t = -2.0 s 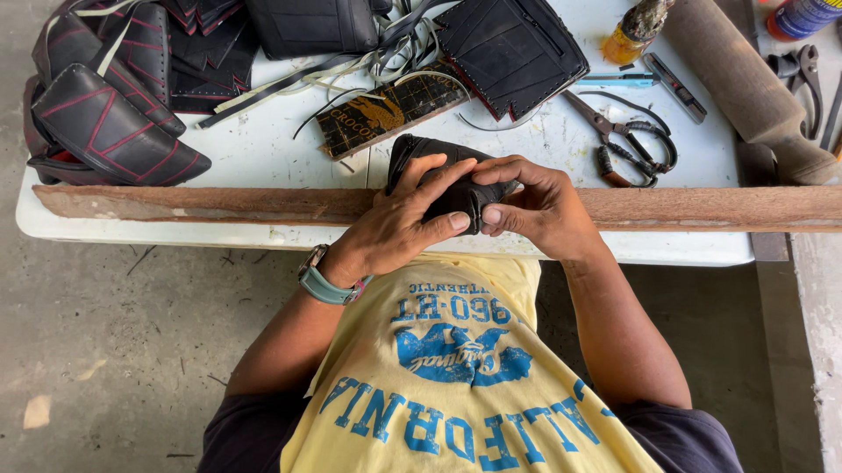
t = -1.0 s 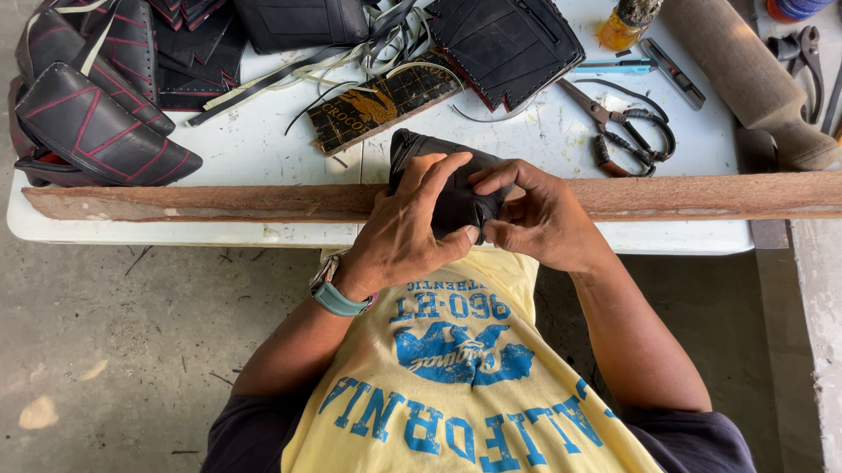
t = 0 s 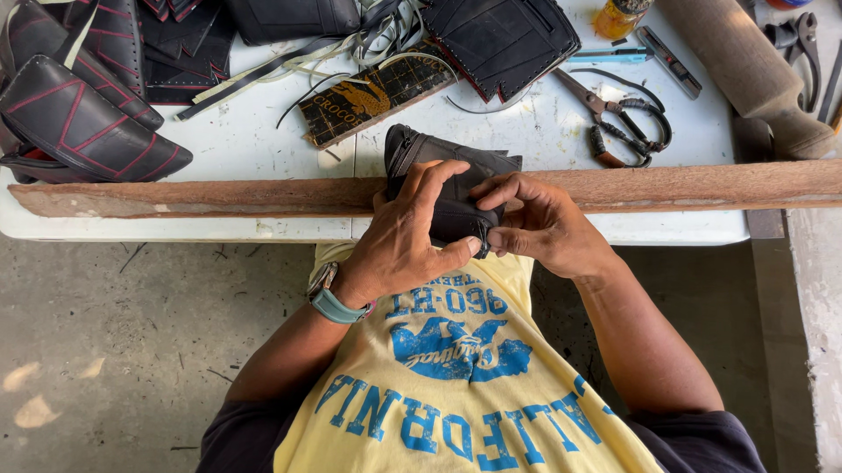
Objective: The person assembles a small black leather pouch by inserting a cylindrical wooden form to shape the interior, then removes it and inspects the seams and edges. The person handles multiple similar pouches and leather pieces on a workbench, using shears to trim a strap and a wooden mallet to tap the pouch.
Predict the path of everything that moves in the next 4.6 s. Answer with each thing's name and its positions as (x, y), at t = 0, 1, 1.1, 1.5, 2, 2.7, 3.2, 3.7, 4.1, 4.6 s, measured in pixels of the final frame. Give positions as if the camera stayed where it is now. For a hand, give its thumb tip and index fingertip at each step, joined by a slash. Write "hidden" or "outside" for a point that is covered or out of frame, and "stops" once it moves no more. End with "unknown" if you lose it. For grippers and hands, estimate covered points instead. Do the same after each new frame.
left hand: (472, 249)/(458, 162) (468, 257)/(462, 176) (466, 258)/(460, 177) (449, 228)/(455, 149) (437, 126)/(454, 80) (479, 143)/(479, 121) (484, 138)/(469, 143) (477, 147)/(488, 120) (484, 132)/(486, 133) (481, 117)/(497, 96)
right hand: (490, 242)/(483, 212) (486, 252)/(481, 225) (487, 256)/(482, 225) (492, 215)/(485, 189) (488, 135)/(485, 105) (501, 138)/(501, 118) (502, 136)/(503, 117) (506, 146)/(504, 114) (502, 138)/(510, 109) (493, 154)/(504, 110)

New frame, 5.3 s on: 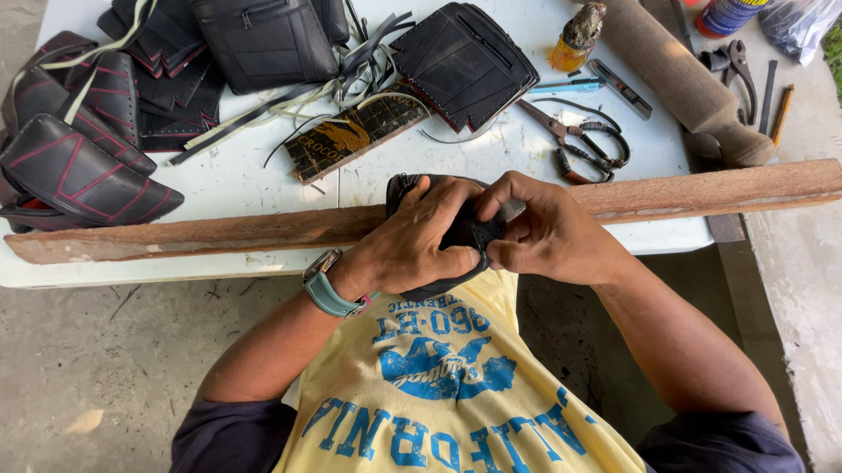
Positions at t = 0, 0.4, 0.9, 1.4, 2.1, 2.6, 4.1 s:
black leather pouch with an open notched edge: (445, 231) (437, 261) (421, 135) (441, 166) (429, 163) (424, 176) (463, 268)
left hand: (471, 257)/(481, 203) (406, 193)/(403, 154) (372, 114)/(372, 80) (417, 129)/(425, 107) (435, 165)/(412, 79) (423, 144)/(418, 106) (391, 263)/(450, 158)
right hand: (491, 251)/(489, 220) (486, 318)/(466, 280) (459, 218)/(511, 104) (452, 193)/(457, 97) (430, 164)/(443, 99) (439, 138)/(435, 119) (430, 235)/(428, 171)

